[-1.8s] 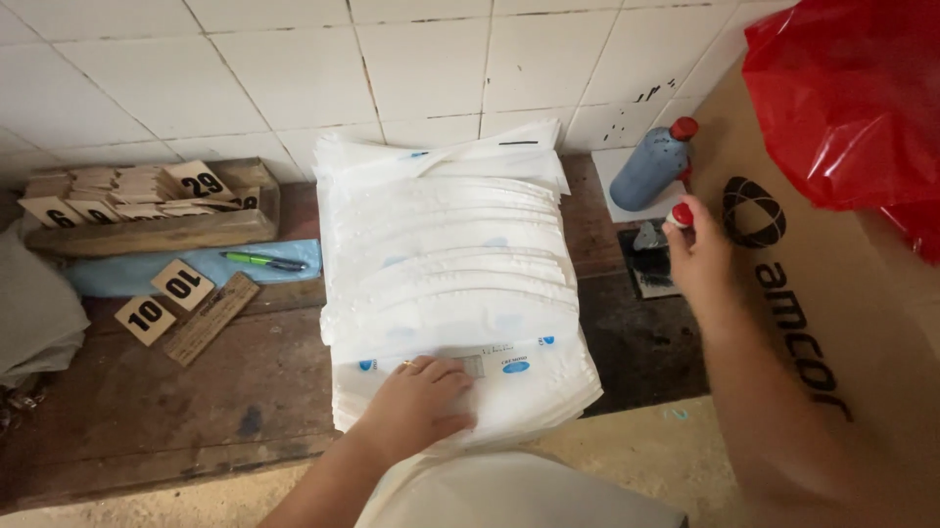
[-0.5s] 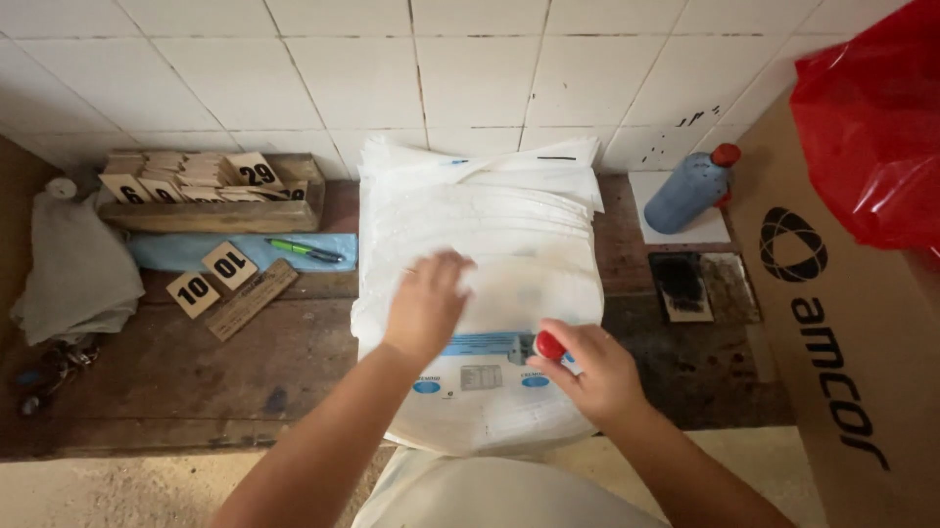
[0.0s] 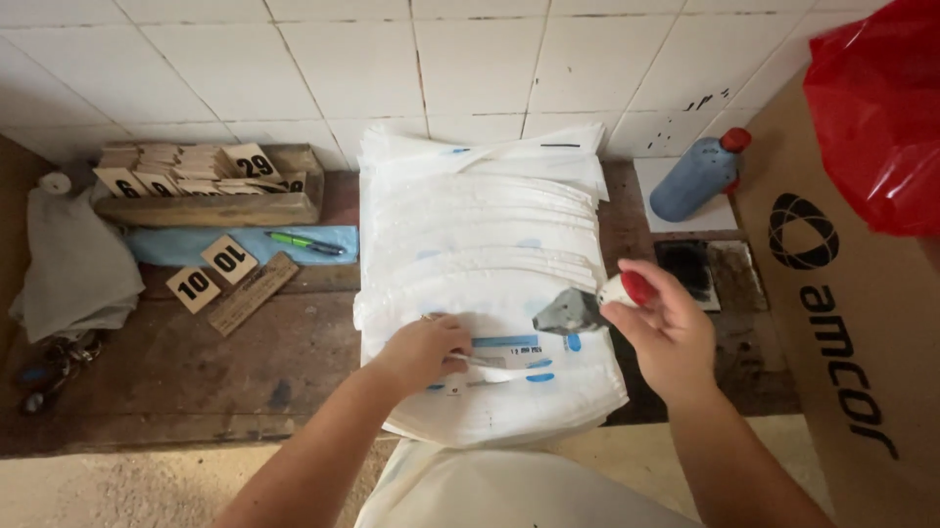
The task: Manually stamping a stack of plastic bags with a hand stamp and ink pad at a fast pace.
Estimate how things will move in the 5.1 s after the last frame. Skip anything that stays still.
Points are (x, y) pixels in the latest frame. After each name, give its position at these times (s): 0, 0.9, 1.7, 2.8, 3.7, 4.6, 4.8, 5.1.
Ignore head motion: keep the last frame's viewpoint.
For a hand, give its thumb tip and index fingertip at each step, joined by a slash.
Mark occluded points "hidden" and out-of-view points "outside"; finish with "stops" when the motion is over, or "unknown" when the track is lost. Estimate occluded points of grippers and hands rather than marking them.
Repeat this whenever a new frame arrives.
hand stamp with red knob: (590, 304) (573, 302) (527, 337) (545, 330) (708, 239) (531, 355) (571, 314) (621, 318)
white printed plastic bag: hidden (489, 371) (487, 342) hidden hidden hidden hidden hidden
white printed plastic bag: hidden hidden hidden hidden (490, 381) (485, 321) hidden hidden
left hand: (465, 369)/(461, 357) (465, 406)/(473, 376) (508, 374)/(509, 354) (482, 427)/(497, 394) (472, 404)/(459, 408) (475, 430)/(487, 390) (471, 421)/(480, 391) (463, 388)/(469, 385)
right hand: (608, 309)/(629, 264) (587, 289)/(600, 269) (519, 346)/(530, 314) (544, 337)/(548, 299) (713, 237)/(727, 210) (529, 367)/(536, 337) (581, 324)/(594, 287) (644, 322)/(657, 285)

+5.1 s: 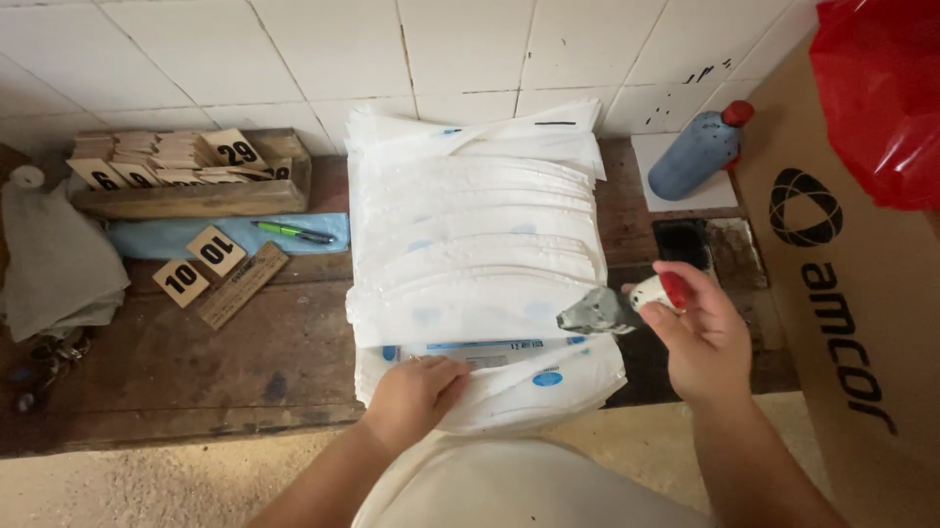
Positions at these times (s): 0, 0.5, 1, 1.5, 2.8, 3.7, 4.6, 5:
hand stamp with red knob: (621, 304) (533, 351) (626, 300) (632, 330) (710, 219) (726, 206) (537, 333) (615, 289)
white printed plastic bag: (488, 370) (486, 303) (480, 315) hidden hidden hidden hidden hidden
white printed plastic bag: hidden (488, 372) (488, 372) (485, 347) hidden hidden hidden hidden
left hand: (461, 378)/(468, 375) (480, 327)/(482, 296) (463, 415)/(478, 388) (457, 369)/(427, 368) (450, 401)/(459, 394) (522, 380)/(534, 344) (527, 390)/(517, 310) (502, 435)/(503, 360)
right hand: (645, 307)/(658, 269) (523, 356)/(530, 323) (651, 299)/(656, 266) (653, 335)/(666, 294) (726, 221)/(749, 185) (739, 200)/(769, 176) (529, 341)/(537, 308) (640, 287)/(648, 252)

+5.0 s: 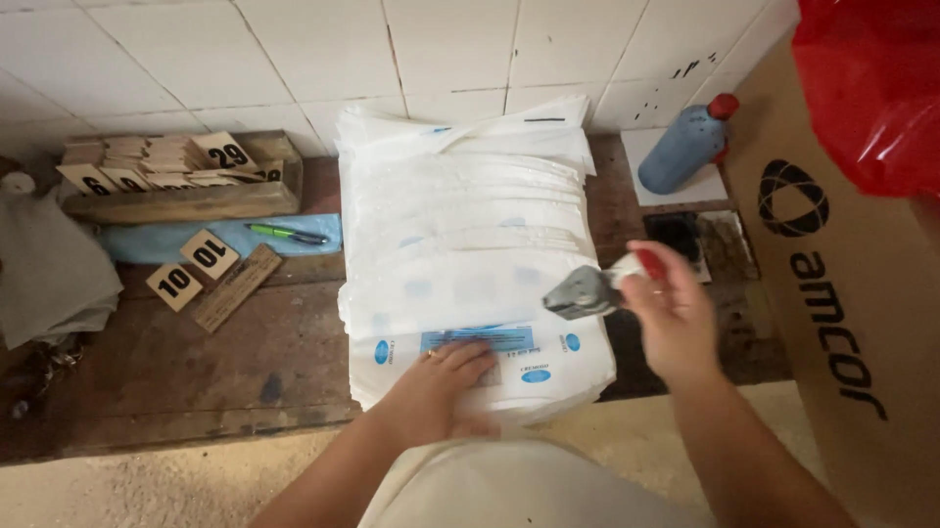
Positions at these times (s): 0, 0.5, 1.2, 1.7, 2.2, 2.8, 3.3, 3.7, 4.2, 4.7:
hand stamp with red knob: (602, 285) (667, 314) (516, 316) (697, 204) (688, 213) (592, 267) (537, 276) (570, 309) (531, 282) (565, 315)
white printed plastic bag: (479, 371) (480, 377) (470, 280) hidden hidden hidden hidden hidden hidden hidden
white printed plastic bag: hidden hidden (474, 363) (480, 366) (469, 274) (468, 259) hidden hidden hidden hidden
white printed plastic bag: hidden hidden hidden hidden (475, 340) (475, 340) (475, 340) (474, 337) (470, 286) hidden
white printed plastic bag: hidden hidden hidden hidden hidden hidden hidden hidden (479, 338) (477, 298)
left hand: (495, 432)/(495, 358) (439, 389)/(453, 388) (485, 366)/(490, 335) (461, 362)/(459, 369) (437, 269)/(433, 269) (466, 330)/(478, 288) (468, 379)/(455, 340) (461, 328)/(453, 331) (472, 375)/(470, 343) (462, 310)/(460, 308)
right hand: (626, 282)/(634, 247) (699, 315)/(710, 278) (509, 318)/(514, 286) (718, 205)/(741, 172) (688, 212)/(710, 182) (609, 267)/(624, 228) (543, 277)/(556, 242) (587, 311)/(598, 266) (531, 282)/(539, 247) (577, 324)/(591, 275)

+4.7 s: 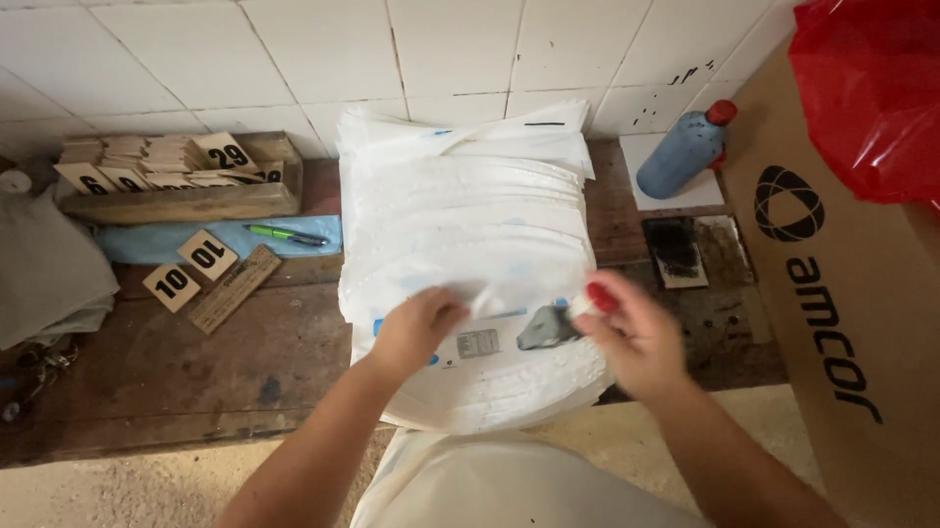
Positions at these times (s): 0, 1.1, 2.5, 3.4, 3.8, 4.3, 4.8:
hand stamp with red knob: (567, 318) (702, 215) (675, 504) (532, 308) (542, 276) (539, 312) (560, 260)
white printed plastic bag: hidden (481, 347) (479, 283) hidden hidden hidden hidden
white printed plastic bag: hidden hidden (483, 344) (471, 258) hidden hidden hidden
white printed plastic bag: hidden hidden hidden (480, 343) (480, 343) (474, 267) hidden
left hand: (463, 312)/(461, 310) (482, 390)/(488, 369) (461, 286)/(456, 286) (457, 253)/(453, 240) (458, 378)/(458, 353) (437, 279)/(435, 280) (471, 383)/(469, 352)
right hand: (579, 328)/(593, 278) (709, 216)/(727, 184) outside/(705, 488) (530, 321)/(537, 288) (544, 280)/(560, 242) (541, 328)/(556, 289) (565, 262)/(587, 226)

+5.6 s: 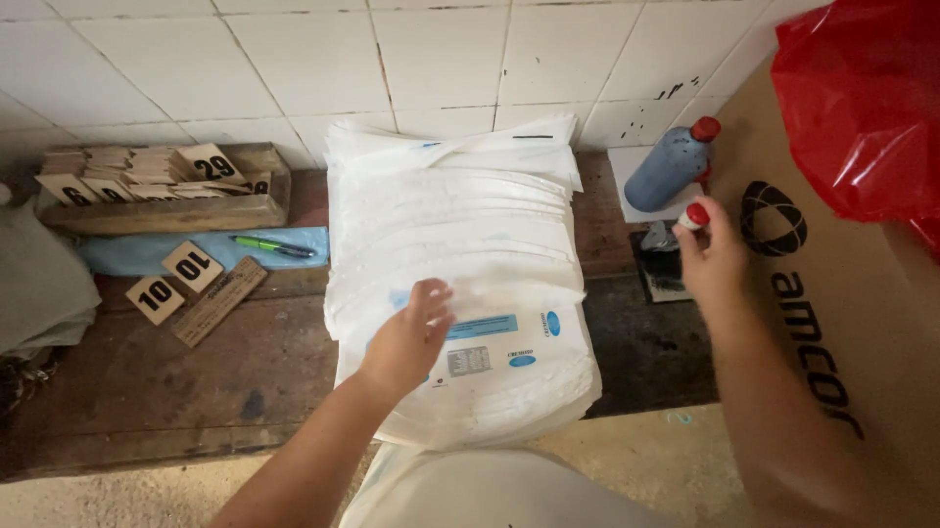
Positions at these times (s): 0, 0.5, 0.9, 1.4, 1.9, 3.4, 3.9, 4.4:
hand stamp with red knob: (676, 227) (621, 256) (512, 313) (602, 305) (524, 333) (689, 230) (682, 235) (694, 251)
white printed plastic bag: (468, 361) (468, 361) (468, 361) (468, 361) (466, 288) hidden hidden hidden
left hand: (447, 321)/(442, 297) (461, 362)/(455, 326) (442, 394)/(449, 348) (455, 389)/(450, 344) (440, 288)/(432, 286) (435, 418)/(447, 380) (393, 395)/(404, 381) (384, 371)/(387, 373)
right hand: (673, 231)/(699, 205) (623, 262)/(654, 227) (512, 320)/(521, 288) (619, 310)/(643, 270) (523, 346)/(533, 311) (694, 233)/(712, 201) (689, 232)/(704, 205) (716, 252)/(741, 221)

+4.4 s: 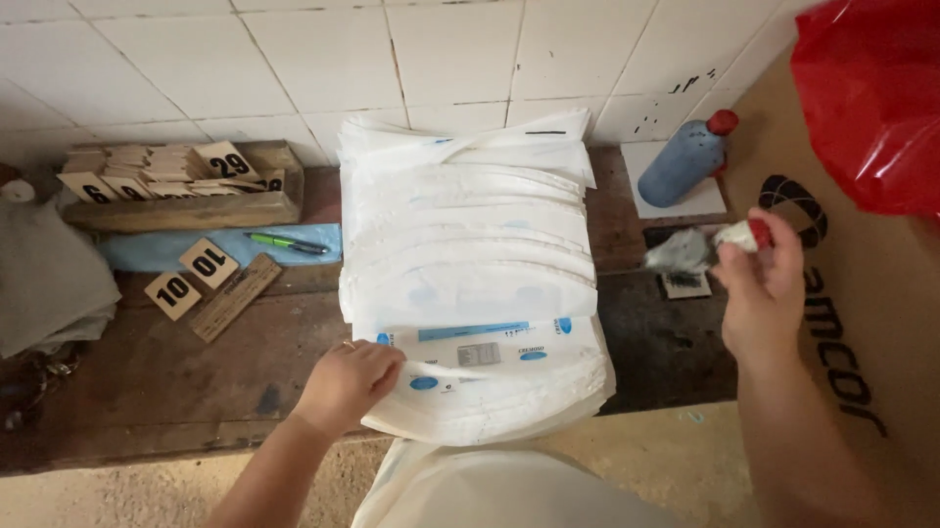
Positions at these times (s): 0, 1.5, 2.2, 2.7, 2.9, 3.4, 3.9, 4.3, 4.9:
hand stamp with red knob: (708, 245) (544, 294) (555, 328) (537, 298) (615, 256) (710, 217) (694, 225) (688, 231) (656, 309)
white printed plastic bag: hidden (478, 358) (470, 290) (471, 300) hidden hidden hidden hidden hidden
left hand: (396, 367)/(399, 368) (416, 394)/(426, 364) (394, 311)/(392, 310) (446, 401)/(451, 367) (421, 406)/(433, 374) (426, 376)/(423, 386) (437, 416)/(450, 383) (485, 402)/(493, 371) (478, 357)/(452, 361)
right hand: (730, 246)/(756, 215) (545, 300)/(558, 262) (562, 345)/(581, 303) (540, 299)/(553, 260) (623, 261)/(645, 225) (716, 219)/(734, 189) (697, 229)/(715, 202) (704, 235)/(733, 201) (667, 318)/(691, 275)

